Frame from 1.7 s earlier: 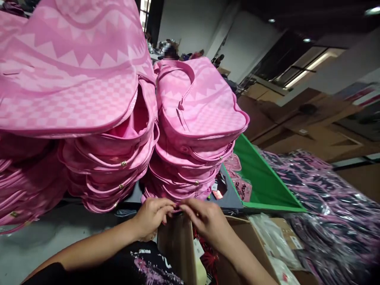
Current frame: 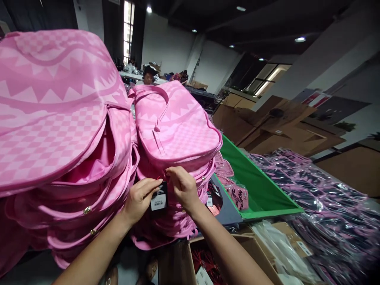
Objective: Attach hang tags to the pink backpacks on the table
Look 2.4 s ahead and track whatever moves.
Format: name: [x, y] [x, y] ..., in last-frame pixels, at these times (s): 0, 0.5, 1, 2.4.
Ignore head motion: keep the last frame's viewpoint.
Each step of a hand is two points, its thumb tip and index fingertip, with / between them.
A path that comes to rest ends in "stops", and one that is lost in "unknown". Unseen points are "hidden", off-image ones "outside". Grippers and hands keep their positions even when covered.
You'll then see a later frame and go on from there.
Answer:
left hand: [155, 187]/[162, 181] [166, 179]/[167, 179] [166, 182]/[168, 181] [166, 184]/[166, 181]
right hand: [173, 176]/[166, 173] [178, 178]/[169, 178] [176, 181]/[166, 183] [172, 181]/[174, 178]

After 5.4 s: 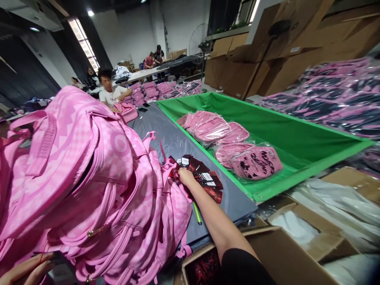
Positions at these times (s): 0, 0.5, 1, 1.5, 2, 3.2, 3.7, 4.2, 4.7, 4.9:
black and red hang tag with red string: [185, 165] [185, 169] outside hidden hidden hidden outside outside outside outside
right hand: [180, 173]/[177, 173] [194, 158]/[190, 155] outside outside outside [79, 259]/[89, 250] [76, 270]/[87, 263] outside/[66, 274] [42, 281]/[65, 269] [40, 281]/[65, 269]

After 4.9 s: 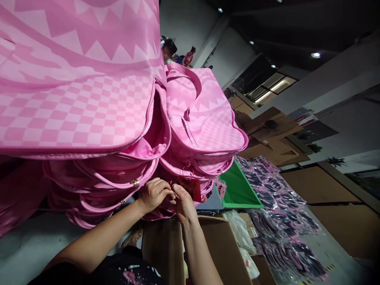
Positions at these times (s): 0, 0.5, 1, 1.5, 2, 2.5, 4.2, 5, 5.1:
black and red hang tag with red string: [167, 198] [164, 196] [160, 194] [159, 197] [154, 192] [155, 200] [160, 223] [155, 222] [156, 221]
left hand: [172, 190]/[170, 192] [166, 188]/[167, 189] [157, 190]/[159, 189] [161, 197]/[160, 193] [155, 191]/[154, 186] [156, 195]/[155, 198] [165, 242]/[168, 207] [160, 217]/[163, 215] [159, 216]/[164, 214]
right hand: [174, 186]/[173, 187] [174, 186]/[174, 188] [178, 189]/[176, 191] [180, 189]/[177, 191] [178, 192]/[174, 189] [172, 193]/[171, 186] [172, 213]/[168, 216] [178, 223]/[180, 211] [169, 230]/[170, 217]

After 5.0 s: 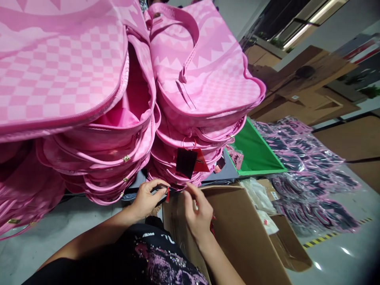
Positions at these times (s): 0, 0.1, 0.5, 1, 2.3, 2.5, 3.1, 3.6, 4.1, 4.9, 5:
black and red hang tag with red string: [161, 194] [162, 193] [158, 182] [161, 184] [162, 202] [162, 204] [162, 206] [165, 204] [164, 205] [166, 194] [166, 194]
left hand: [166, 189]/[169, 188] [165, 188]/[170, 187] [163, 180]/[166, 175] [162, 180]/[166, 174] [167, 189]/[170, 189] [166, 188]/[169, 189] [165, 191]/[168, 191] [168, 190]/[171, 190] [169, 191]/[173, 191] [167, 189]/[167, 175] [167, 189]/[168, 179]
right hand: [184, 193]/[185, 181] [176, 200]/[174, 187] [198, 204]/[196, 202] [211, 200]/[210, 199] [207, 186]/[201, 186] [204, 190]/[201, 187] [202, 192]/[200, 190] [190, 195]/[188, 190] [195, 192]/[189, 189] [178, 197]/[175, 198] [176, 197]/[172, 199]

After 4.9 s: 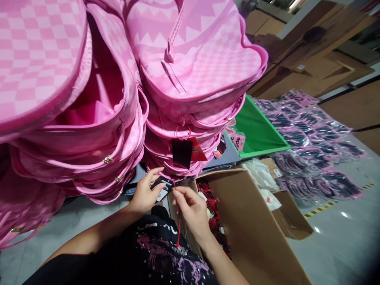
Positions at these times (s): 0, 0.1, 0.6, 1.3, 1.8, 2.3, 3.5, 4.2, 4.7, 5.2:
black and red hang tag with red string: [163, 189] [162, 189] [161, 190] [161, 192] [153, 185] [164, 158] [162, 165] [166, 162] stops
left hand: [163, 184]/[163, 169] [163, 183]/[164, 173] [164, 185]/[170, 184] [165, 191]/[170, 186] [154, 177]/[158, 178] [161, 152]/[165, 151] [160, 161]/[164, 160] [165, 156]/[170, 156] stops
right hand: [175, 192]/[172, 192] [173, 191]/[169, 194] [172, 189]/[170, 193] [175, 184]/[175, 187] [165, 182]/[164, 183] [175, 157]/[175, 149] [171, 152]/[169, 153] [172, 153]/[169, 156] stops

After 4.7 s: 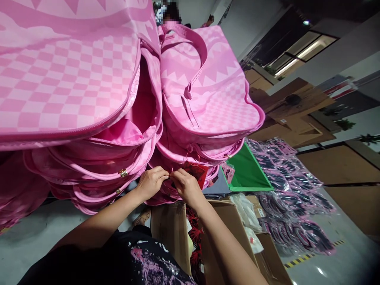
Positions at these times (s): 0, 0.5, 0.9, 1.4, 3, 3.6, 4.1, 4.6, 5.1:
black and red hang tag with red string: [167, 183] [168, 183] hidden hidden [168, 193] [171, 193] [172, 193] hidden hidden
left hand: [167, 176]/[170, 177] [167, 176]/[170, 178] [162, 177]/[165, 179] [161, 176]/[160, 178] [165, 183]/[162, 179] [169, 185]/[165, 183] [169, 187]/[169, 182] unknown
right hand: [172, 179]/[169, 180] [174, 177]/[169, 180] [171, 183]/[168, 183] [169, 179]/[168, 179] [173, 183]/[171, 180] [177, 185]/[173, 181] [176, 185]/[173, 181] [226, 163]/[220, 159] unknown

